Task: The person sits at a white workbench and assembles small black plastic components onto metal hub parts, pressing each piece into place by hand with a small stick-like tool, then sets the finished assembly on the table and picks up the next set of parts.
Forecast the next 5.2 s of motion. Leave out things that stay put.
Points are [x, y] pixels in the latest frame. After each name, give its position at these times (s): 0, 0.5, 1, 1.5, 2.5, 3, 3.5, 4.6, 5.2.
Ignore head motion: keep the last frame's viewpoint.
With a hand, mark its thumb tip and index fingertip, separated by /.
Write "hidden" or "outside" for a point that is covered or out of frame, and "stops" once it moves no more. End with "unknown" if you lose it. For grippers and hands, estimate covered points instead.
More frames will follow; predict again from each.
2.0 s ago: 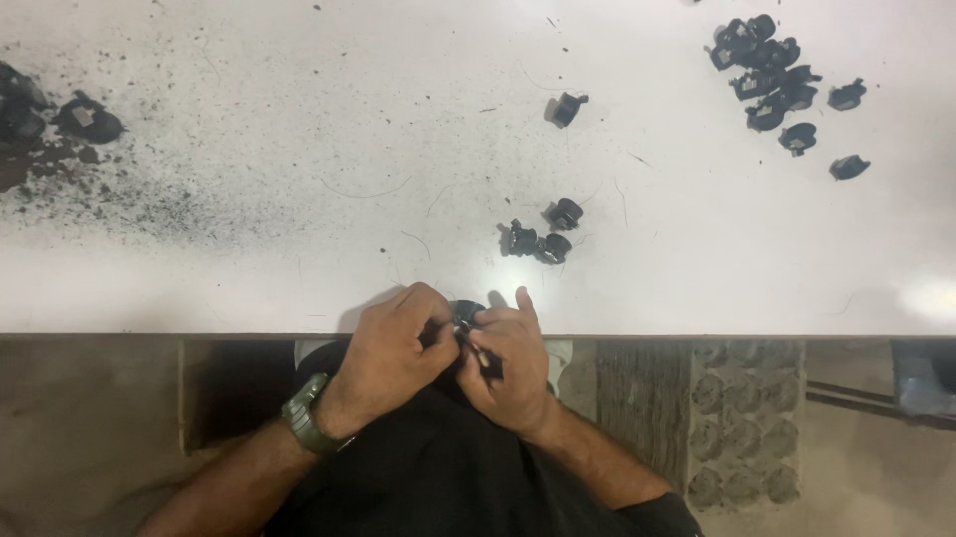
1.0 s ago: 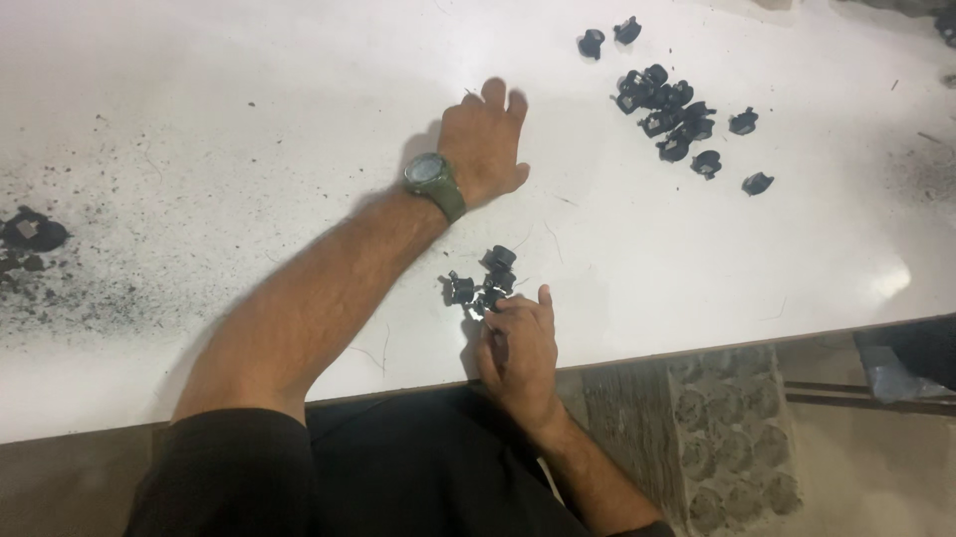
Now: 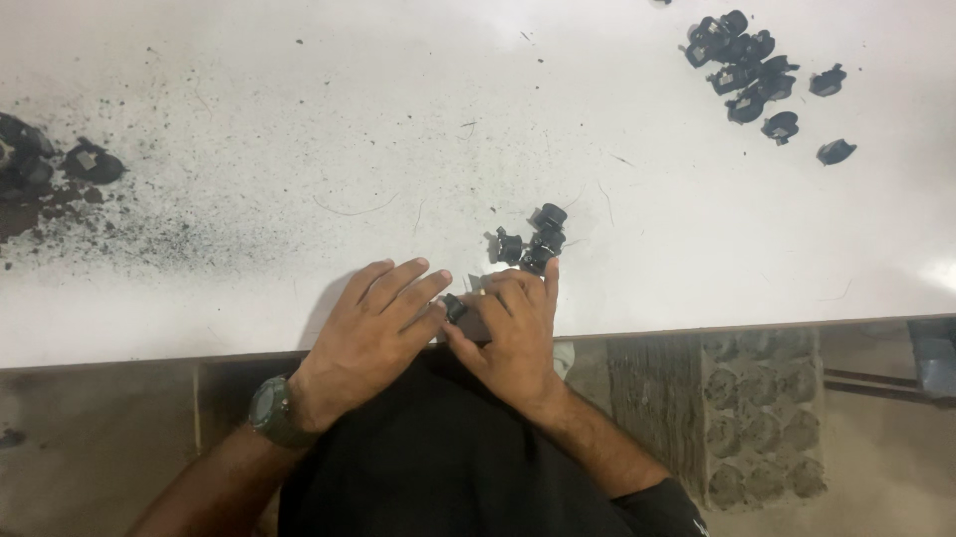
small cream-handled tool: hidden [469, 339] [472, 341] [473, 341] [482, 273] [472, 278] [470, 282] hidden [471, 349]
left hand: [432, 330]/[435, 311] [435, 329]/[433, 316] [440, 326]/[437, 320] [431, 317]/[429, 310] [433, 289]/[428, 288] [429, 318]/[428, 311] [425, 324]/[424, 317] [431, 319]/[420, 316] [436, 325]/[425, 320]
right hand: [447, 327]/[464, 297] [466, 338]/[471, 326] [459, 330]/[463, 324] [462, 333]/[463, 326] [463, 322]/[472, 288] [452, 325]/[463, 293] [452, 329]/[462, 296] [467, 335]/[471, 319] [459, 343]/[463, 331]

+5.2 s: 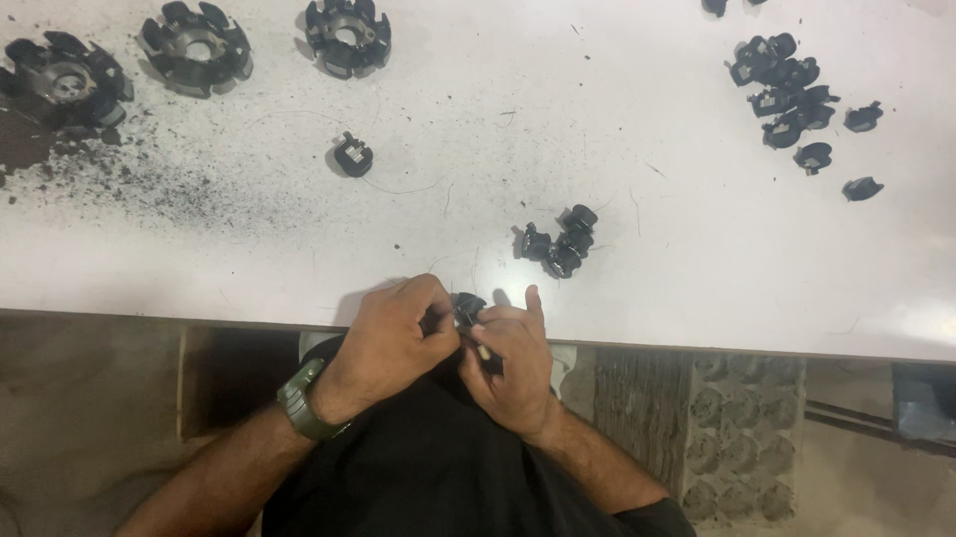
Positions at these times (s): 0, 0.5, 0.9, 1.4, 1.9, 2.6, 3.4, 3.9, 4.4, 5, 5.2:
small cream-handled tool: [481, 349] [541, 294] [510, 277] [490, 279] [493, 278] [486, 339] hidden hidden [498, 277] [497, 284] [493, 283]
small black plastic bobbin: [468, 310] [556, 208] stops
small black plastic bobbin: [353, 155] [353, 155] [448, 263] [473, 300] [471, 299] [466, 297] [465, 295] [464, 297] [483, 297] [472, 296] [472, 299]
left hand: [448, 320]/[437, 314] [402, 212]/[356, 180] [456, 278]/[433, 247] [447, 323]/[467, 295] [461, 318]/[461, 303] [449, 319]/[446, 315] [444, 314]/[446, 304] [435, 306]/[432, 296] [481, 286]/[472, 286] [440, 307]/[440, 296] [448, 318]/[451, 303]
right hand: [468, 341]/[476, 331] [525, 294]/[532, 286] [473, 323]/[485, 288] [458, 321]/[478, 290] [463, 323]/[483, 289] [475, 328]/[480, 322] [471, 331]/[475, 330] [476, 326]/[474, 324] [470, 318]/[488, 285] [466, 320]/[485, 294] [464, 322]/[481, 296]

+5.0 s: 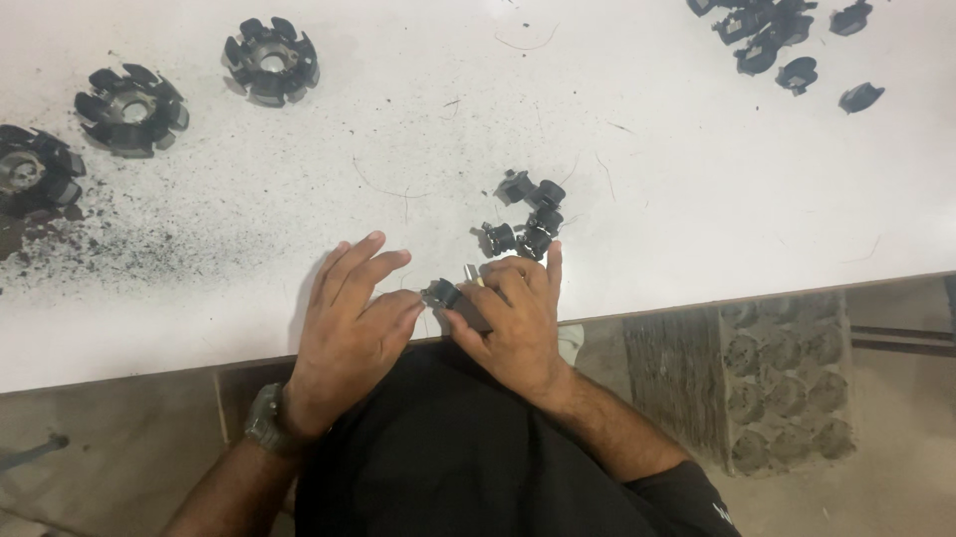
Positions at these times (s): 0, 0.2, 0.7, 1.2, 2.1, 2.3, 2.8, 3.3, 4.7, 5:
small cream-handled tool: [474, 274] [470, 275] [474, 306] [478, 339] [647, 259] [635, 227] [550, 102] [430, 318] [487, 278] [493, 286]
black spoked metal hub: [270, 61] [270, 61] [270, 61] [270, 61] [270, 61] [270, 61] [270, 61] [285, 53] [445, 289] [444, 288]
left hand: [417, 310]/[414, 299] [428, 319]/[427, 304] [416, 310]/[411, 305] [439, 316]/[429, 309] [703, 85]/[701, 21] [598, 32]/outside [452, 301]/[476, 233] [297, 120]/[326, 13] [421, 307]/[411, 307] [440, 326]/[437, 301]
right hand: [450, 316]/[462, 288] [448, 319]/[459, 290] [455, 321]/[463, 292] [464, 328]/[466, 319] [638, 258]/[647, 252] [632, 236]/[630, 233] [547, 113]/[551, 97] [424, 332]/[428, 331] [476, 277]/[488, 269] [478, 285]/[489, 272]

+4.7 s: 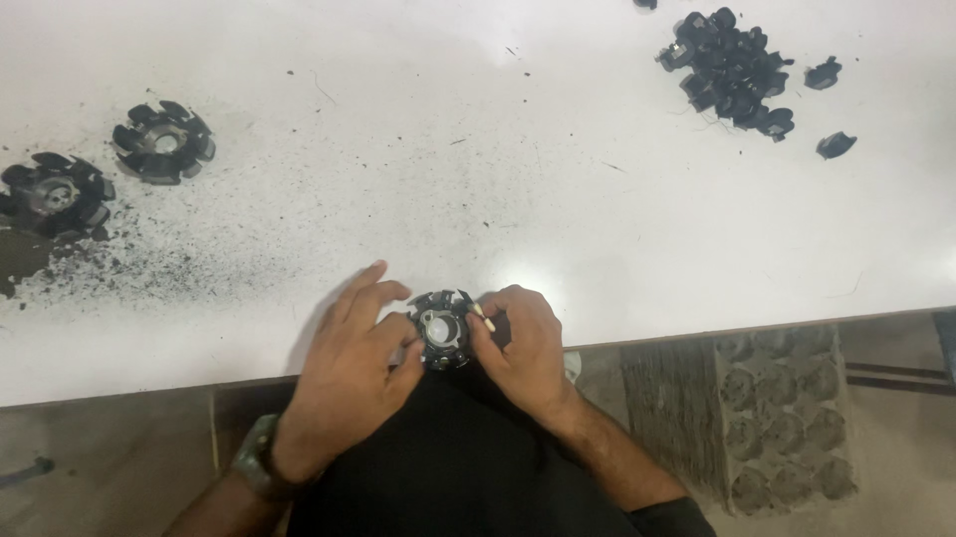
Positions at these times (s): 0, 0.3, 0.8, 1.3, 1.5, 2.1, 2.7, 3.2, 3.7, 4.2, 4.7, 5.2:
small cream-handled tool: [484, 318] [489, 326] [480, 345] [478, 338] [482, 338] [480, 340] [478, 337] [485, 325] [481, 323] [474, 345] [470, 349] [478, 332]
left hand: [416, 346]/[406, 346] [435, 367]/[432, 341] [447, 332]/[442, 316] [451, 326]/[445, 316] [447, 326]/[438, 322] [447, 323]/[440, 316] [441, 322]/[427, 314] [436, 315]/[424, 303] [423, 329]/[431, 313] [430, 314]/[429, 297] [424, 327]/[422, 313] [416, 329]/[417, 315]
right hand: [473, 316]/[485, 309] [474, 324]/[486, 312] [469, 341]/[476, 328] [471, 339]/[475, 323] [471, 338]/[477, 323] [469, 335]/[474, 324] [471, 334]/[474, 322] [472, 319]/[478, 309] [469, 319]/[472, 309] [460, 340]/[466, 329] [457, 340]/[462, 332] [469, 321]/[471, 314]

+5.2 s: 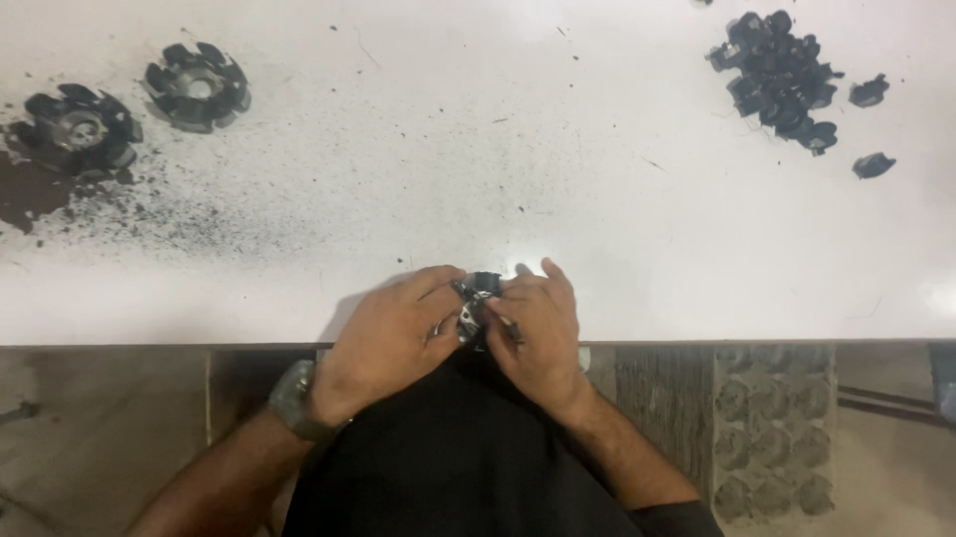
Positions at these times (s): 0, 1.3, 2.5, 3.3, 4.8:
small cream-handled tool: [503, 319] [526, 302] [511, 312] [513, 314] [516, 297]
black spoked metal hub: [468, 312] [639, 191] stops
black spoked metal hub: [197, 87] [473, 293] [474, 289] [476, 290] [467, 295]
left hand: [443, 310]/[446, 296] [472, 301]/[460, 286] [473, 293]/[469, 284] [476, 289]/[474, 277] [462, 297]/[465, 279]
right hand: [494, 307]/[500, 300] [512, 297]/[523, 286] [499, 306]/[508, 293] [499, 307]/[507, 293] [501, 296]/[510, 285]

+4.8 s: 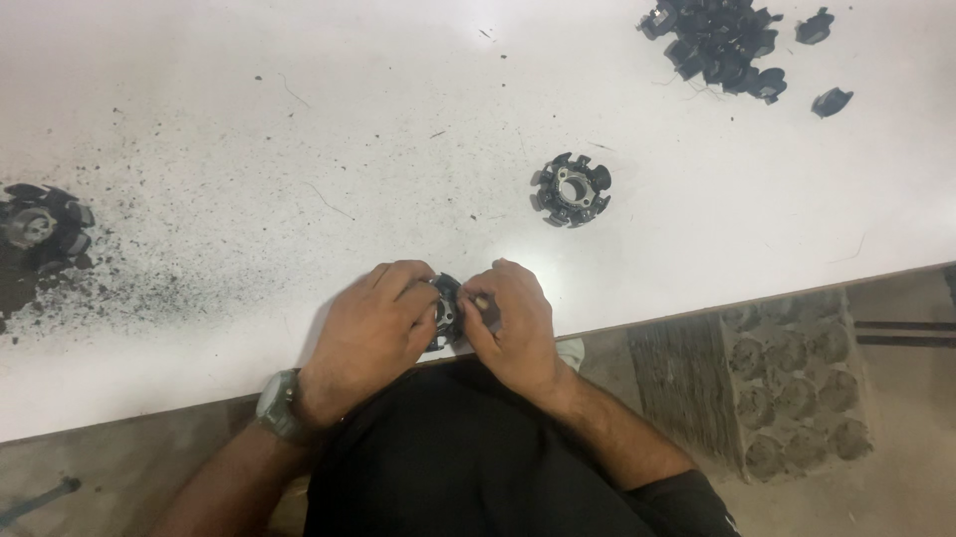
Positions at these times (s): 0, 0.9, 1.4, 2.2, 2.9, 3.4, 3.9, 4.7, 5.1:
small cream-handled tool: [480, 303] [465, 325] [520, 287] [603, 235] [472, 316] [464, 314] [468, 316] [475, 305] [477, 300]
black spoked metal hub: [430, 310] [433, 316] [488, 285] [574, 235] stops
black spoked metal hub: [33, 228] [33, 228] [33, 228] [365, 281] [428, 303] stops
left hand: [427, 312]/[427, 294] [417, 317]/[415, 300] [361, 291]/[348, 270] [394, 321]/[362, 215] [427, 306]/[421, 285] [434, 308]/[428, 297] [432, 300]/[424, 292] [424, 296]/[415, 284] [422, 289]/[419, 273]
right hand: [466, 304]/[470, 292] [453, 321]/[454, 309] [503, 279]/[506, 270] [593, 241]/[608, 230] [463, 317]/[463, 301] [457, 313]/[457, 299] [456, 310]/[455, 297] [463, 298]/[466, 290] [462, 302]/[466, 292]

